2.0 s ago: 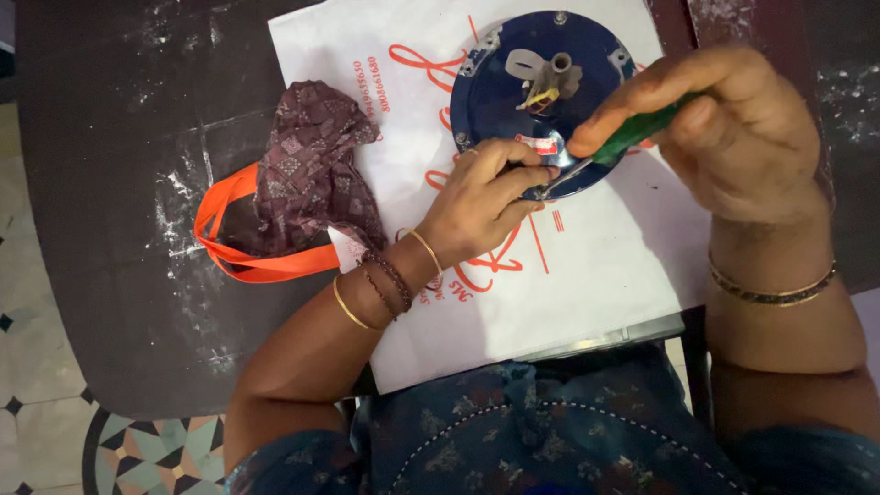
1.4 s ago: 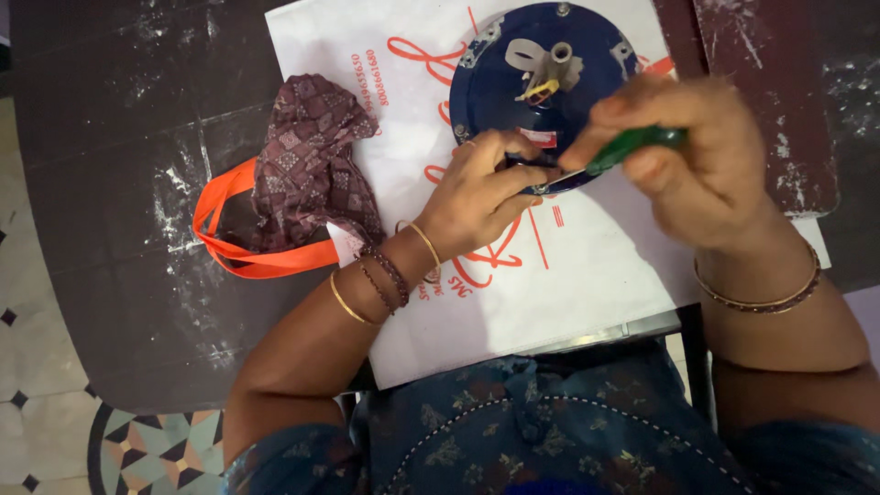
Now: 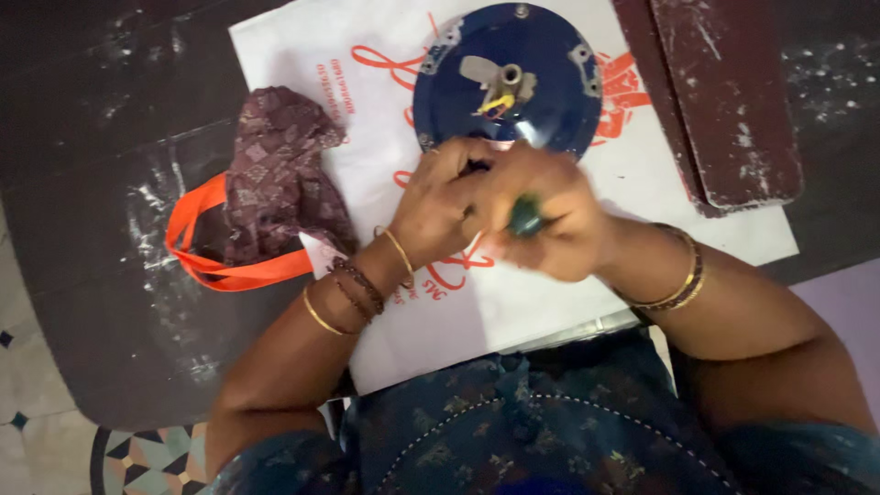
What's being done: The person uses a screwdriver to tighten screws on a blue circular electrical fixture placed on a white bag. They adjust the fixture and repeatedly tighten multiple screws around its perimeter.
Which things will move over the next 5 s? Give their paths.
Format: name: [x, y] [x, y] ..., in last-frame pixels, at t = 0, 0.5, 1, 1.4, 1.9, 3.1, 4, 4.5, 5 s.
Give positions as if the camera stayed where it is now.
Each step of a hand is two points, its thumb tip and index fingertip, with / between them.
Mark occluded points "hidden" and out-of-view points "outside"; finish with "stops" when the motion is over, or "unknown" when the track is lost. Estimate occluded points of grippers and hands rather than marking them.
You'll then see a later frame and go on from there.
green-handled screwdriver: [523, 213] [531, 233] [557, 137] [656, 101] [453, 293] [504, 109] [528, 111] [495, 103] [483, 111]
blue circular motor housing: [506, 96] [504, 93] [492, 101] [493, 104] [417, 166] [396, 149] stops
left hand: [497, 202]/[500, 172] [524, 214]/[529, 175] [474, 119]/[407, 41] [500, 86]/[489, 61] [406, 148]/[400, 140] [486, 163]/[495, 110] [480, 170]/[500, 137] [485, 161]/[491, 143] [486, 161]/[491, 140]
right hand: [480, 243]/[502, 226] [515, 285]/[521, 246] [579, 174]/[540, 157] [731, 94]/[619, 127] [454, 346]/[457, 279] [512, 116]/[498, 57] [553, 104]/[557, 37] [467, 127]/[495, 61] [507, 120]/[503, 52]

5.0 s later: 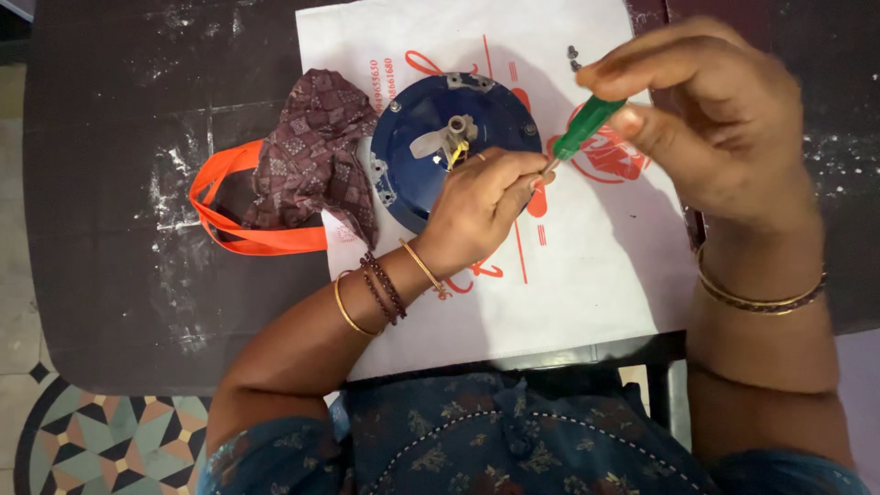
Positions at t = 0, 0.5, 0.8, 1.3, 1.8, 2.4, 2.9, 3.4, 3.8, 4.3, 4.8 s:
green-handled screwdriver: [579, 129] [587, 136] [580, 140] [574, 143] [585, 141] [576, 142] [590, 146] [586, 142] [579, 138] stops
right hand: [603, 140]/[610, 80] [608, 129]/[653, 71] [581, 162]/[621, 87] [605, 141]/[607, 97] [601, 145]/[611, 91] [587, 149]/[593, 100] [571, 163]/[609, 116] [568, 166]/[597, 101] [600, 148]/[619, 92] [570, 157]/[602, 96] [558, 160]/[592, 99]

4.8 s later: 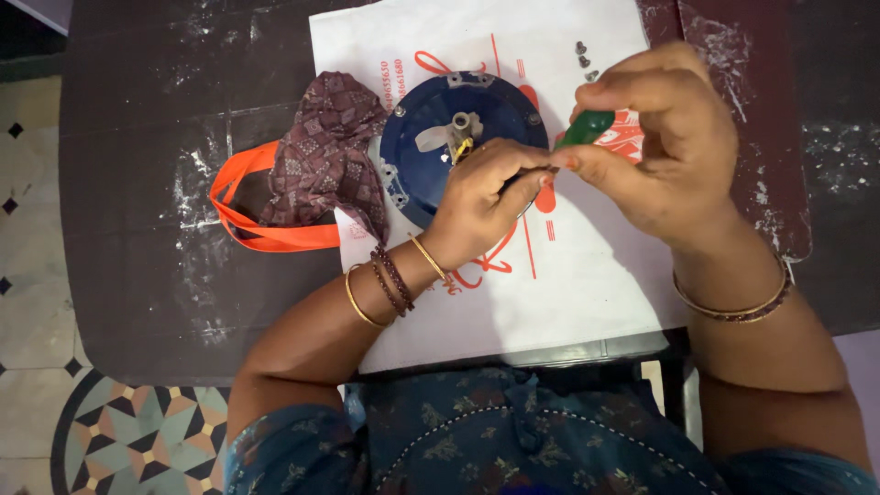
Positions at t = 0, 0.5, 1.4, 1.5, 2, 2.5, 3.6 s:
green-handled screwdriver: [579, 133] [576, 133] [582, 132] [576, 133] [476, 173] [490, 161] [569, 105]
left hand: [545, 178]/[550, 163] [546, 177]/[545, 165] [547, 188]/[549, 169] [544, 185]/[551, 173] [527, 165]/[542, 147] [534, 167]/[552, 155] [521, 172]/[528, 166]
right hand: [560, 153]/[593, 91] [558, 169]/[595, 89] [575, 149]/[601, 91] [578, 148]/[600, 93] [559, 206]/[543, 174] [557, 174]/[571, 157] [634, 90]/[633, 88]

